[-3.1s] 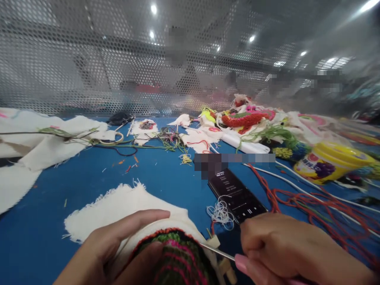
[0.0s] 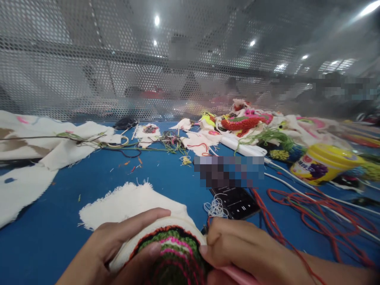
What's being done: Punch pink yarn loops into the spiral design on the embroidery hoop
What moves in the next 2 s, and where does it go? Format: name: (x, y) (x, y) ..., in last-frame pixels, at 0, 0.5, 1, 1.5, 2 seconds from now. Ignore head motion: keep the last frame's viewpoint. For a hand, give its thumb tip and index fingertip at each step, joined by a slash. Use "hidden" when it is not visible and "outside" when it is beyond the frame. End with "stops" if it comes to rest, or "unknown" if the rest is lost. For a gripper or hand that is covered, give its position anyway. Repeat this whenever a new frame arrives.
embroidery hoop with spiral design on white cloth: hidden hidden (170, 270) (167, 283) (167, 283)
pink punch needle: (239, 276) (221, 270) (234, 276) outside outside
right hand: (211, 277)/(214, 278) (217, 265)/(226, 281) (218, 259)/outside (215, 262)/(228, 284) (215, 262)/(230, 284)

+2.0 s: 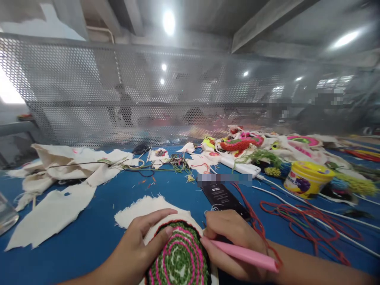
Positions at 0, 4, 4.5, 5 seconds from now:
embroidery hoop with spiral design on white cloth: (178, 258) hidden hidden (176, 250)
pink punch needle: (240, 253) (226, 252) (226, 247) (238, 254)
right hand: (207, 238)/(216, 251) (205, 239)/(221, 258) (224, 235)/(237, 248) (207, 242)/(216, 255)

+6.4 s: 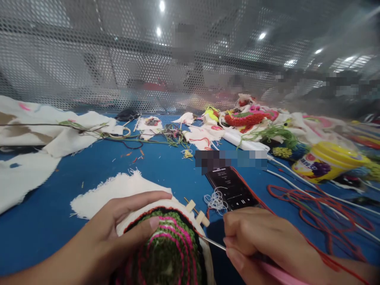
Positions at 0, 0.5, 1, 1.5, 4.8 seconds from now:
embroidery hoop with spiral design on white cloth: (163, 253) (164, 255) (164, 254) (165, 256) (164, 265)
pink punch needle: (273, 272) (249, 266) (270, 274) (266, 281) hidden
left hand: (165, 218)/(172, 201) (162, 221)/(168, 204) (156, 223)/(163, 203) (161, 223)/(166, 204) (155, 229)/(167, 208)
right hand: (229, 237)/(262, 270) (202, 242)/(215, 261) (228, 242)/(251, 277) (228, 248)/(254, 283) outside

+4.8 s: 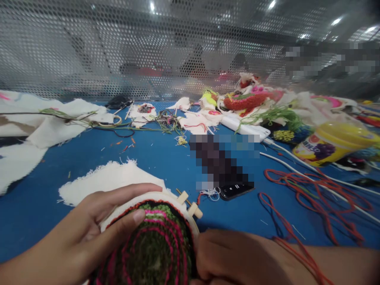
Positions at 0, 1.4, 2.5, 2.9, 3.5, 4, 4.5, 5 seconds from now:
embroidery hoop with spiral design on white cloth: (150, 249) (143, 277) (145, 278) (145, 278) (146, 275) (146, 281) stops
left hand: (141, 216)/(155, 195) (145, 229)/(164, 194) (147, 235)/(165, 198) (149, 236)/(165, 195) (147, 233)/(164, 194) (150, 240)/(167, 195) (148, 238)/(166, 200) (150, 241)/(166, 198)
right hand: (191, 275)/outside outside unknown

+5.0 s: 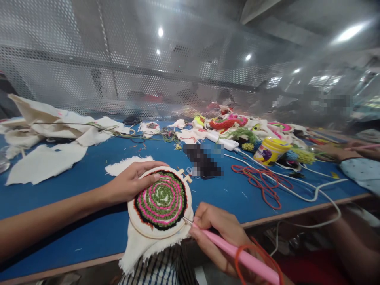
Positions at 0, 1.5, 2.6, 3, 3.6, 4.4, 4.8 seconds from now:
pink punch needle: (235, 253) (246, 249) (244, 235) (249, 242) (235, 252) (220, 259) (225, 256)
right hand: (191, 230)/(200, 239) (207, 220)/(220, 239) (201, 221)/(213, 229) (208, 220)/(224, 237) (195, 231)/(210, 242) (187, 239)/(198, 248) (185, 234)/(196, 243)

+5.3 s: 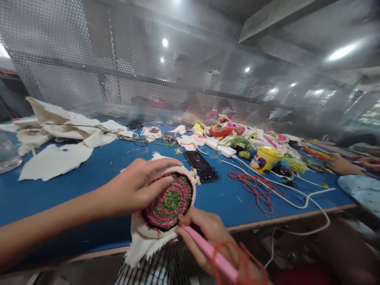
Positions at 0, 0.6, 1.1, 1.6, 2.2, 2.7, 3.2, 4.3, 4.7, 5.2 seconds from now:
pink punch needle: (209, 250) (234, 246) (228, 246) (213, 235) (227, 249) (206, 247) (219, 251) (213, 253) (224, 262) (200, 251)
left hand: (176, 180)/(186, 169) (167, 172)/(173, 166) (170, 173)/(175, 166) (171, 174)/(175, 167) (167, 174)/(172, 167) (171, 173)/(177, 167) (166, 174)/(173, 167) (166, 176)/(170, 172) stops
right hand: (182, 226)/(189, 234) (200, 221)/(210, 235) (194, 221)/(202, 231) (184, 218)/(190, 225) (197, 223)/(211, 243) (180, 223)/(184, 232) (196, 228)/(208, 250) (184, 232)/(185, 239) (195, 231)/(204, 257) (175, 230)/(176, 240)

